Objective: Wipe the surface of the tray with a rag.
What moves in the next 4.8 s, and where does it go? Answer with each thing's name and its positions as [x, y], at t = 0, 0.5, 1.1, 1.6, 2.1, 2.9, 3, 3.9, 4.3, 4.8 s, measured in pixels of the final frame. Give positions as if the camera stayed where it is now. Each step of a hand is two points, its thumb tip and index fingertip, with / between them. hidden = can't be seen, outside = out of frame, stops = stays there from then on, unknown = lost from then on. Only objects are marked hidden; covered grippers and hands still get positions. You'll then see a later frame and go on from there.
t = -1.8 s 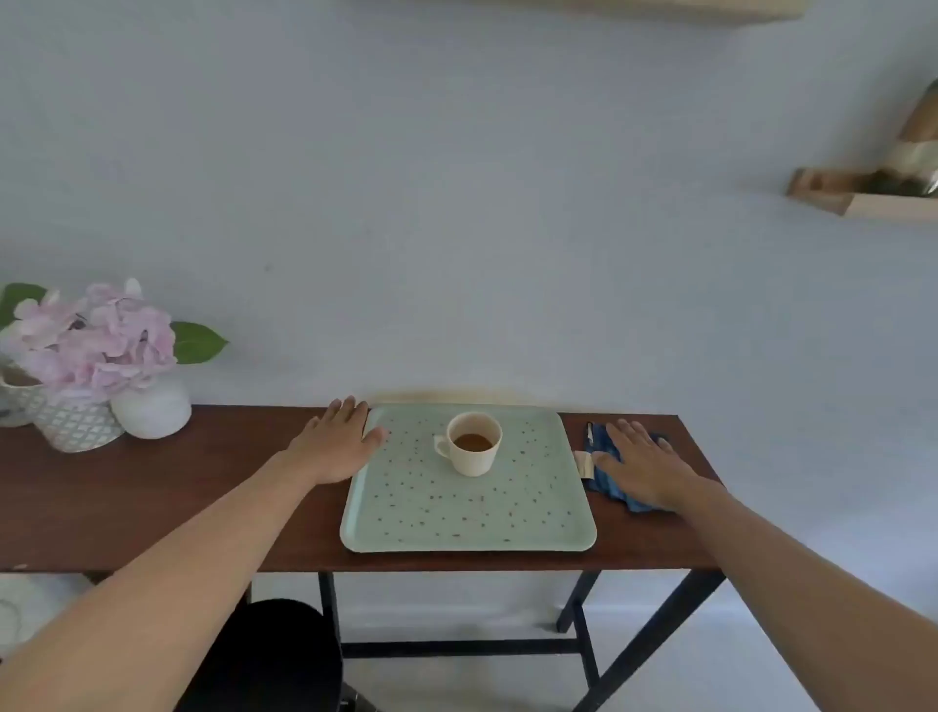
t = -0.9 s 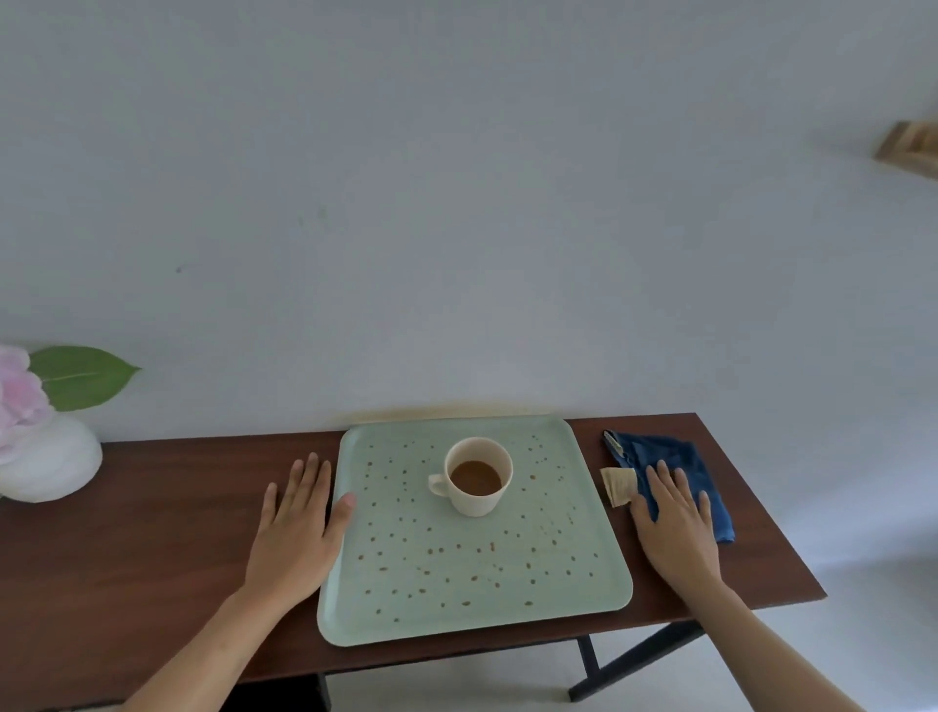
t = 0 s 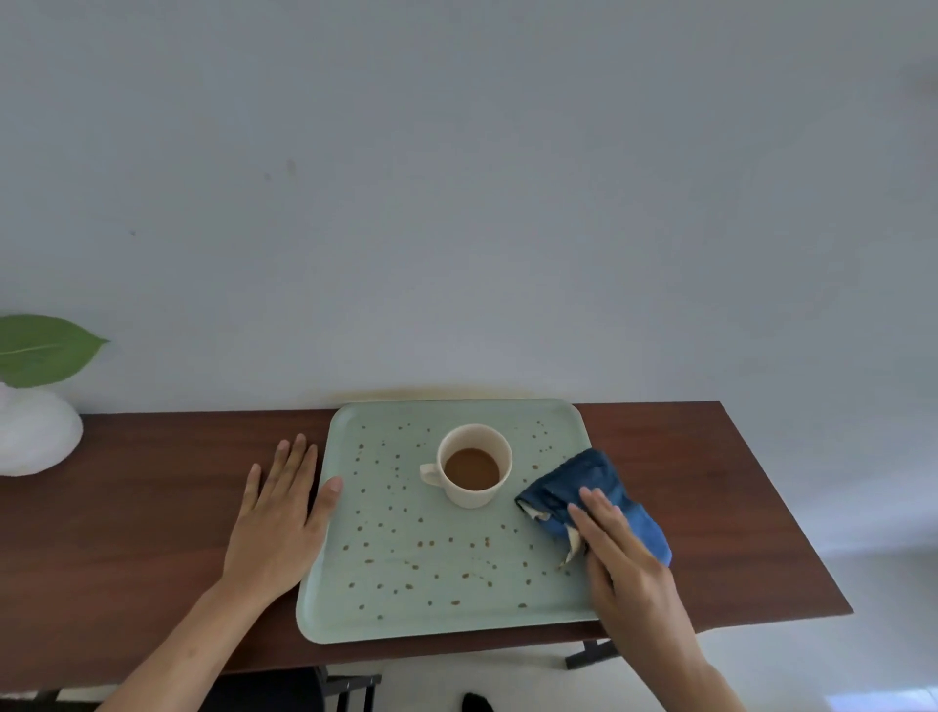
blue rag: [591, 505] [592, 550] [598, 550] [596, 552] [584, 505] [592, 540] [593, 540] [573, 463] [587, 519] [580, 513]
left hand: [333, 483]/[308, 442] [334, 482]/[310, 445] [333, 450]/[320, 416] [326, 452]/[325, 414] stops
right hand: [594, 547]/[574, 512] [640, 587]/[590, 581] [535, 575]/[548, 530] [558, 598]/[557, 542] [525, 517]/[535, 476] [536, 561]/[544, 511] [536, 559]/[544, 510] [521, 470]/[530, 423] [531, 535]/[535, 485] [528, 520]/[527, 479]

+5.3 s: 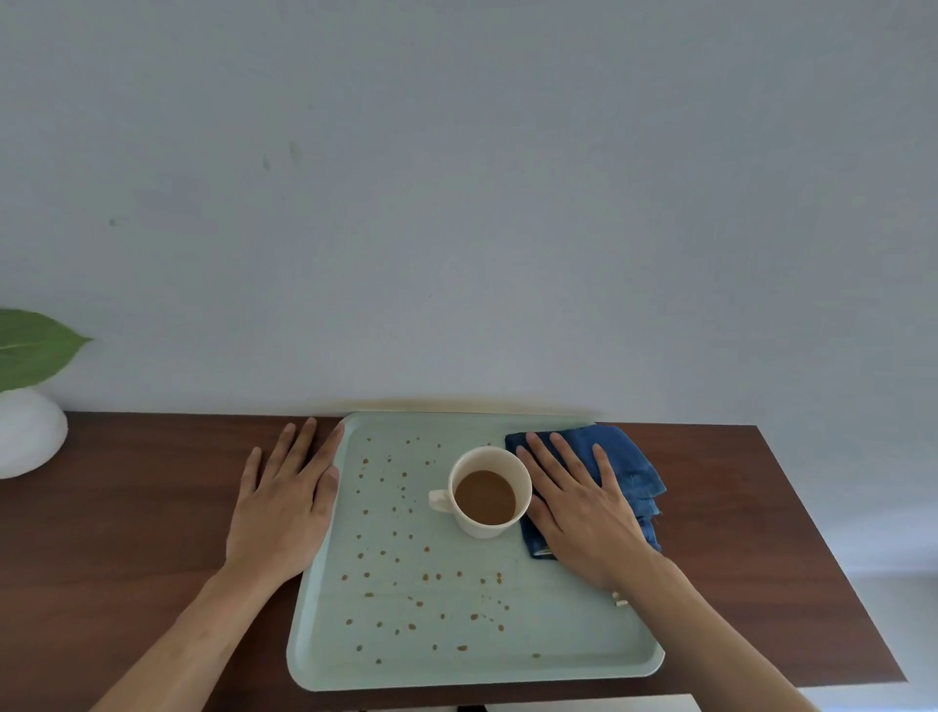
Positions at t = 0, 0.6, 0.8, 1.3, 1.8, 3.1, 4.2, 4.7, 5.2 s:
blue rag: [583, 489] [592, 501] [594, 506] [575, 476] [554, 458] [553, 458] [603, 541] [612, 619] [596, 522]
right hand: [532, 491]/[524, 443] [536, 514]/[523, 466] [544, 522]/[531, 472] [541, 498]/[519, 453] [525, 484]/[494, 450] [529, 484]/[498, 446] [547, 551]/[549, 494] [549, 651]/[555, 585] [532, 525]/[544, 474]

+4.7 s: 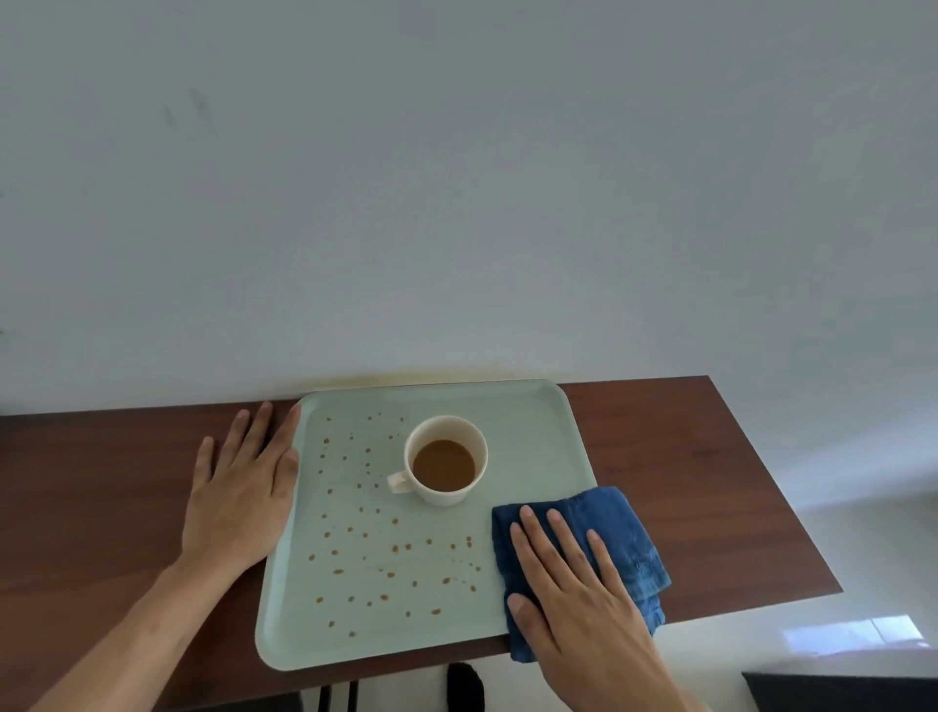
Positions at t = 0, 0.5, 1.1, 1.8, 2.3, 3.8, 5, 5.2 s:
blue rag: [577, 567] [559, 478] [567, 514] [540, 582] [427, 594] [525, 579] [432, 595] [503, 589]
right hand: [519, 603]/[523, 541] [498, 486]/[507, 437] [512, 524]/[517, 463] [479, 610]/[481, 549] [346, 630]/[369, 559] [482, 604]/[484, 544] [374, 655]/[381, 583] [452, 643]/[452, 568]

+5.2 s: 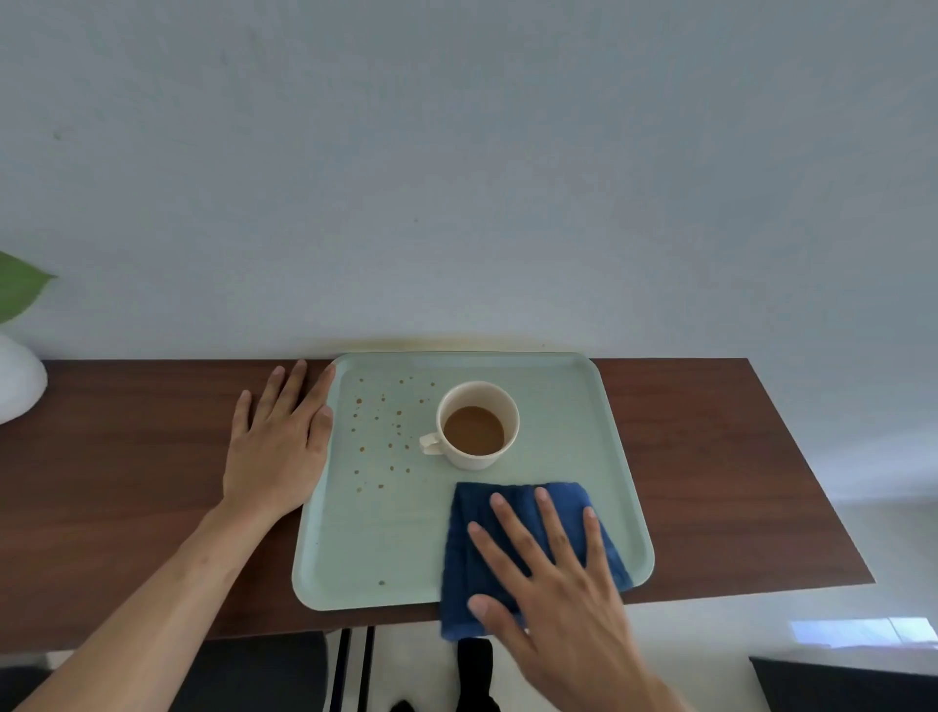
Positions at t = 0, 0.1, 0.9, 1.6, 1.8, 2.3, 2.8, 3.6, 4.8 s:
blue rag: [528, 553] [561, 550] [446, 560] [483, 563] [558, 563] [484, 560] [386, 562] [421, 550] [462, 549]
right hand: [476, 599]/[477, 531] [511, 595]/[512, 526] [387, 632]/[387, 568] [434, 631]/[430, 577] [516, 618]/[507, 569] [417, 636]/[421, 567] [292, 623]/[329, 550] [357, 588]/[375, 524] [389, 596]/[409, 528]

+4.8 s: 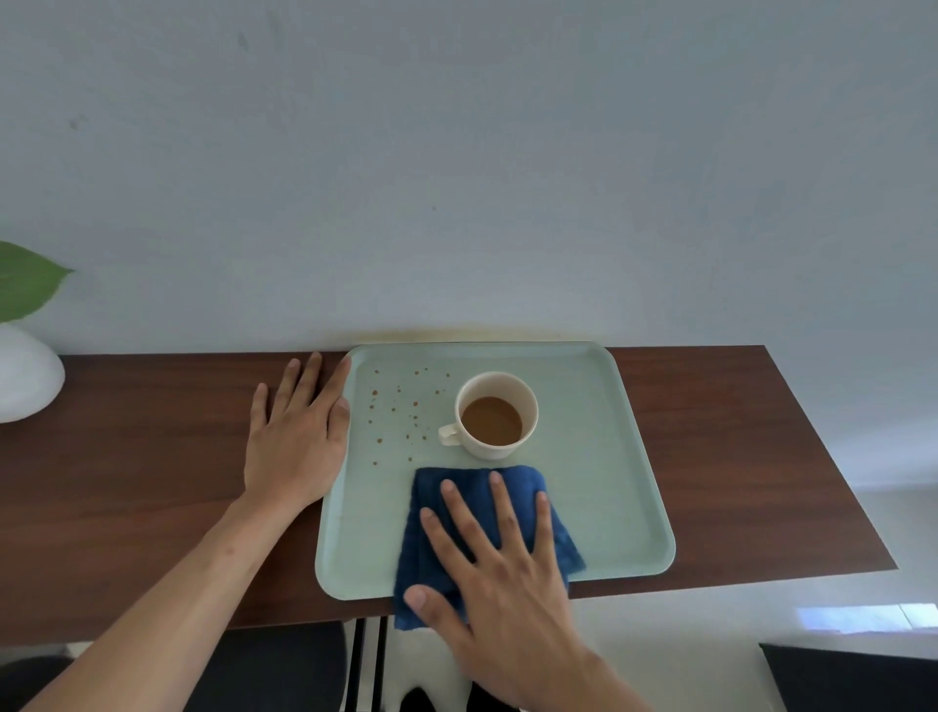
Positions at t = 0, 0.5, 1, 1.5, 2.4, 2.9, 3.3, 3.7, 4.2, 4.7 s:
blue rag: [484, 539] [414, 545] [428, 543] [410, 541] [379, 434] [377, 447] [382, 518] [378, 438] [399, 397] [408, 391]
left hand: [334, 400]/[338, 357] [338, 396]/[340, 356] [400, 474]/[385, 420] [473, 555]/[457, 503] [421, 423]/[411, 379] [423, 438]/[414, 391] [436, 529]/[419, 481] [422, 444]/[430, 395] [435, 412]/[463, 376] [438, 408]/[468, 374]
right hand: [413, 585]/[430, 519] [348, 592]/[372, 510] [625, 488]/[631, 450] [640, 476]/[653, 431] [637, 472]/[641, 426] [643, 469]/[644, 425] [642, 469]/[641, 423] [641, 468]/[640, 423] [640, 463]/[649, 429] [640, 466]/[642, 423]

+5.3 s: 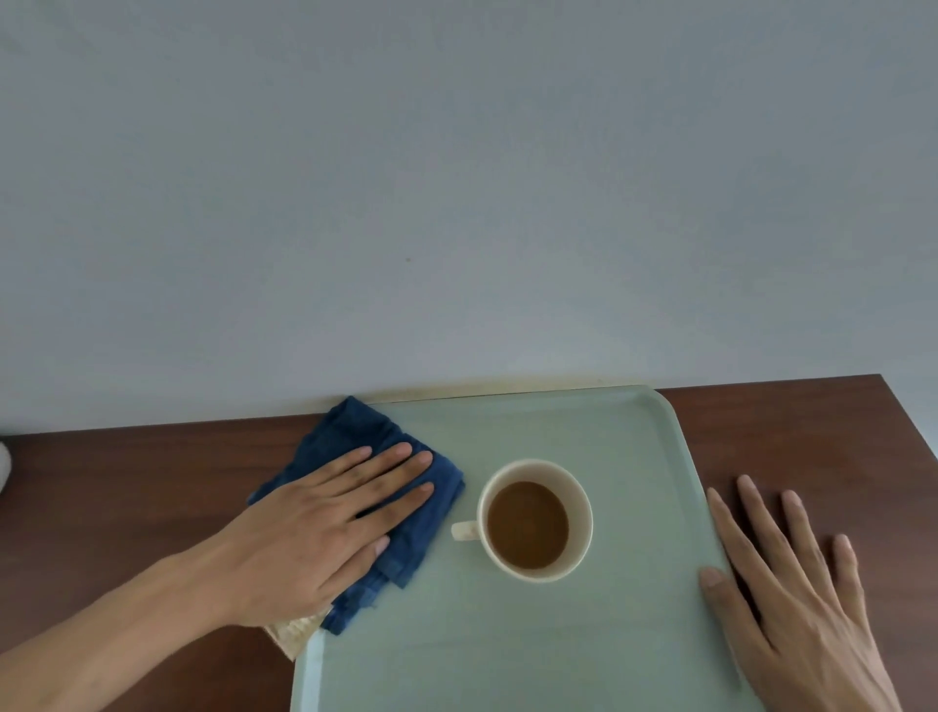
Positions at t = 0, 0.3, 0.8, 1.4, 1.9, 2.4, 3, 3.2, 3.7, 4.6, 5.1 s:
blue rag: [356, 506] [374, 494] [408, 472] [399, 468] [360, 488] [350, 630] [479, 708] [552, 703] outside [618, 705] [680, 657]
left hand: [384, 532]/[421, 471] [407, 517]/[444, 459] [451, 493]/[486, 442] [436, 496]/[480, 448] [388, 519]/[425, 457] [371, 685]/[426, 615] outside outside/[647, 711] outside/[536, 622] [363, 544]/[349, 468] [364, 544]/[350, 466]
right hand: [714, 569]/[715, 492] [680, 481]/[688, 418] [669, 474]/[658, 414] [665, 474]/[653, 415] [668, 473]/[659, 413] [667, 475]/[661, 414] [668, 475]/[664, 414] [669, 473]/[665, 414] [673, 518]/[661, 465] outside/[567, 650] [641, 683]/[642, 592]

